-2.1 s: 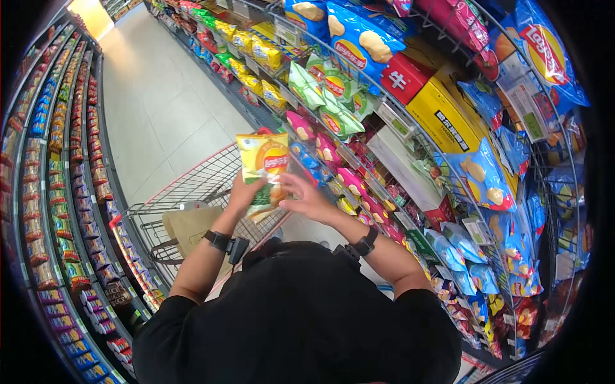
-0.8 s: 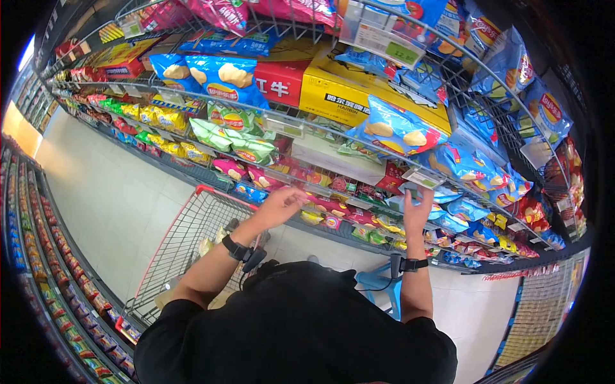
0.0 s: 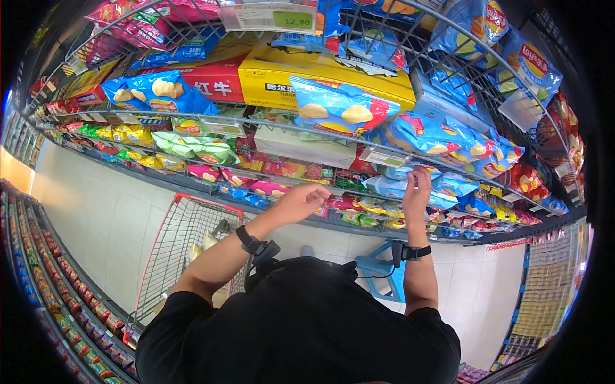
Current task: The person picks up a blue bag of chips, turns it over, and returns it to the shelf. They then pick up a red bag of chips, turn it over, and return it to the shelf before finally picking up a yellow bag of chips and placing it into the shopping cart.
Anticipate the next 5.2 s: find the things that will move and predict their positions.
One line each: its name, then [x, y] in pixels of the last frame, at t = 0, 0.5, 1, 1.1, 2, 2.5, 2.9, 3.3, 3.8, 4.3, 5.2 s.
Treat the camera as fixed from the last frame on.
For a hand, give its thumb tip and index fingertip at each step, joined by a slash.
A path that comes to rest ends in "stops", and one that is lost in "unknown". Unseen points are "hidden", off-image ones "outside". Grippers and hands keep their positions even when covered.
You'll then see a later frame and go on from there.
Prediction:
light blue Lay's chip bag: [389, 186] [343, 202] [273, 212] [265, 214] [242, 208] [249, 187] [226, 199] [245, 214] [244, 219] [244, 221] [246, 206]
left hand: [323, 202]/[328, 193] [346, 215]/[345, 178] [263, 203]/[261, 190] [249, 203]/[246, 190] [228, 219]/[224, 207] [235, 215]/[224, 192] [223, 215]/[217, 195] [233, 227]/[225, 203] [233, 227]/[228, 208] [232, 225]/[228, 207] [229, 214]/[237, 207]
right hand: [411, 176]/[412, 174] [358, 194]/[361, 192] [296, 206]/[303, 178] [279, 214]/[280, 193] [247, 221]/[247, 210] [250, 206]/[254, 187] [246, 208]/[248, 180] [248, 205]/[248, 192] [252, 203]/[250, 193] [252, 208]/[250, 190] [255, 207]/[250, 209]

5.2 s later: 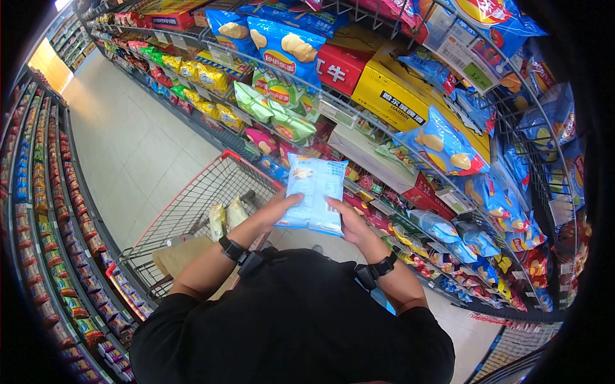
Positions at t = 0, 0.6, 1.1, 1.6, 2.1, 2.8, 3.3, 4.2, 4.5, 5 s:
light blue Lay's chip bag: [314, 194] [292, 192] [226, 199] [223, 229] [217, 242] hidden hidden [228, 241] stops
light blue Lay's chip bag: [435, 227] [435, 227] [435, 227] [435, 227] [435, 227] [435, 227] [437, 225] [362, 241] [330, 231] [324, 221]
left hand: [303, 196]/[306, 191] [273, 198]/[268, 186] [222, 214]/[219, 202] [212, 239]/[211, 234] [246, 234]/[237, 220] [429, 234]/[435, 208] [436, 233]/[438, 228] [365, 220]/[366, 216] [322, 234]/[315, 205] [315, 229]/[313, 210]
right hand: [329, 199]/[319, 198] [302, 196]/[296, 193] [237, 216]/[239, 192] [230, 237]/[239, 224] [351, 223]/[358, 210] [436, 240]/[440, 236] [439, 241]/[451, 232] [377, 249]/[381, 230] [342, 235]/[347, 220] [334, 237]/[334, 223]

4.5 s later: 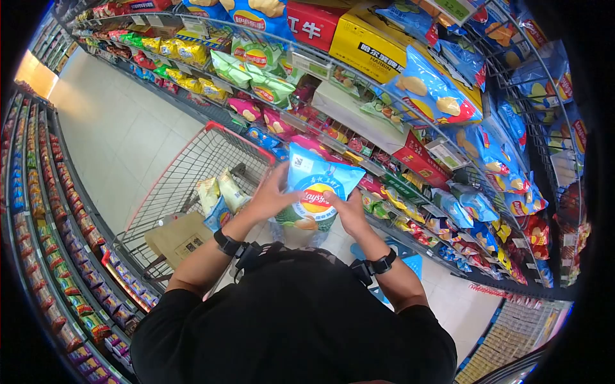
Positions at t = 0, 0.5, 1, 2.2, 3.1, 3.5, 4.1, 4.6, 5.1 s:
light blue Lay's chip bag: [316, 192] [309, 182] [321, 180] [312, 174] [322, 189] [314, 181] [300, 182] [208, 179] [211, 208]
left hand: [304, 192]/[296, 162] [296, 187]/[294, 168] [309, 188]/[307, 171] [305, 177]/[308, 162] [316, 194]/[313, 169] [305, 170]/[307, 163] [286, 185]/[288, 176] [207, 195]/[195, 177] [209, 213]/[197, 204]
right hand: [326, 193]/[332, 178] [317, 195]/[318, 182] [334, 192]/[331, 183] [336, 187]/[347, 161] [336, 188]/[342, 174] [328, 194]/[325, 185] [310, 192]/[306, 185] [270, 197]/[268, 192] [329, 196]/[324, 191]

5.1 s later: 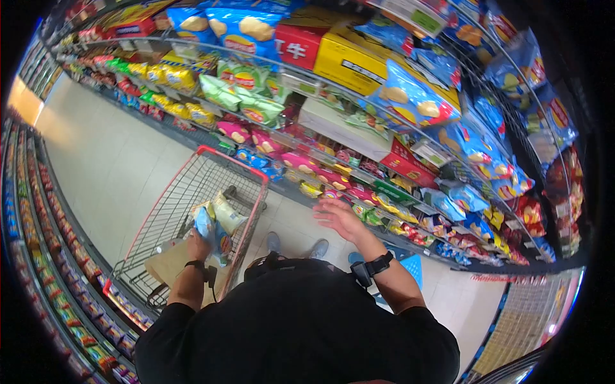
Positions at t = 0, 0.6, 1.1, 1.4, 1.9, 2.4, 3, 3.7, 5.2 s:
light blue Lay's chip bag: [209, 230] hidden hidden hidden hidden hidden [234, 223] stops
light blue Lay's chip bag: [444, 204] [444, 204] [444, 204] [445, 207] [444, 207] [432, 191] [359, 181] [289, 202] [283, 194]
left hand: [208, 236]/[195, 228] [363, 199]/[370, 177] [407, 192]/[409, 169] [406, 194]/[404, 178] [408, 194]/[403, 181] [424, 204]/[433, 179] [363, 189]/[354, 171] [276, 202]/[273, 187] [268, 197]/[270, 182]
right hand: [326, 206]/[320, 202] [403, 202]/[419, 194] [417, 203]/[428, 193] [424, 199]/[436, 191] [447, 202]/[436, 199] [441, 200]/[435, 204] [399, 199]/[393, 189] [296, 201]/[293, 192] [301, 185]/[301, 169]

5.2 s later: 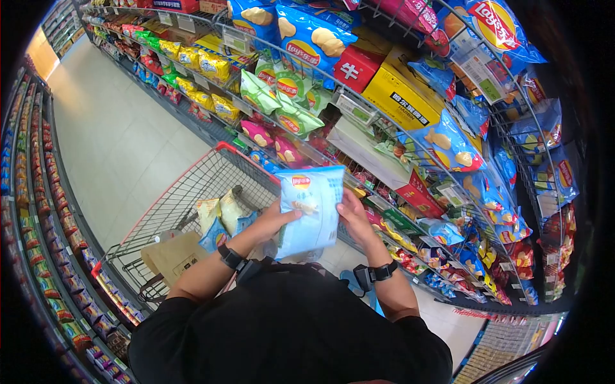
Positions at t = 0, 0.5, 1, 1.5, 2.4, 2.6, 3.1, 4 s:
light blue Lay's chip bag: [309, 210] [308, 212] [311, 223] [306, 217] [310, 204] [310, 202] [267, 197] [206, 230]
left hand: [301, 212]/[302, 197] [301, 220]/[292, 194] [302, 227]/[301, 207] [298, 208]/[297, 195] [298, 210]/[292, 198] [293, 214]/[283, 195] [266, 211]/[265, 198] [209, 238]/[197, 234]
right hand: [336, 206]/[335, 190] [319, 211]/[324, 194] [327, 210]/[325, 198] [316, 223]/[316, 205] [322, 207]/[313, 206] [316, 208]/[315, 201] [281, 219]/[284, 199] [290, 227]/[286, 223]

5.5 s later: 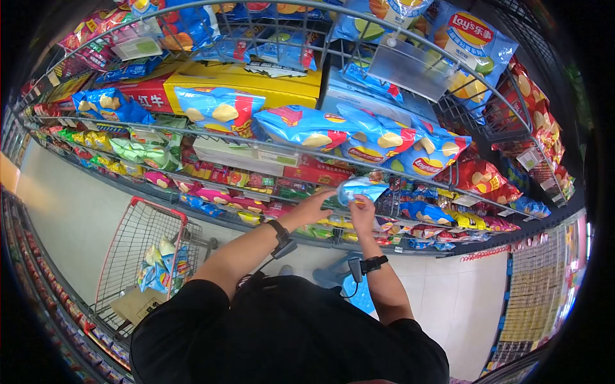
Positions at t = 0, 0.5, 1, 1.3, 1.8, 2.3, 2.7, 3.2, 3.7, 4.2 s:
light blue Lay's chip bag: [360, 191] [367, 195] [365, 206] [331, 219] [200, 241] [130, 234] [131, 232] [129, 223] [126, 223] [125, 225]
left hand: [331, 213]/[335, 191] [351, 201]/[352, 185] [344, 211]/[350, 205] [304, 225]/[310, 220] [193, 223]/[200, 224] [148, 239]/[145, 222] [150, 236]/[150, 225] [147, 223]/[149, 214] [140, 222]/[145, 214] [139, 223]/[143, 215]
right hand: [351, 202]/[357, 195] [347, 217]/[349, 205] [354, 230]/[364, 219] [322, 240]/[331, 220] [227, 262]/[224, 229] [158, 233]/[164, 220] [157, 228]/[167, 217] [159, 222]/[165, 215] [155, 223]/[163, 215] [158, 224]/[162, 220]

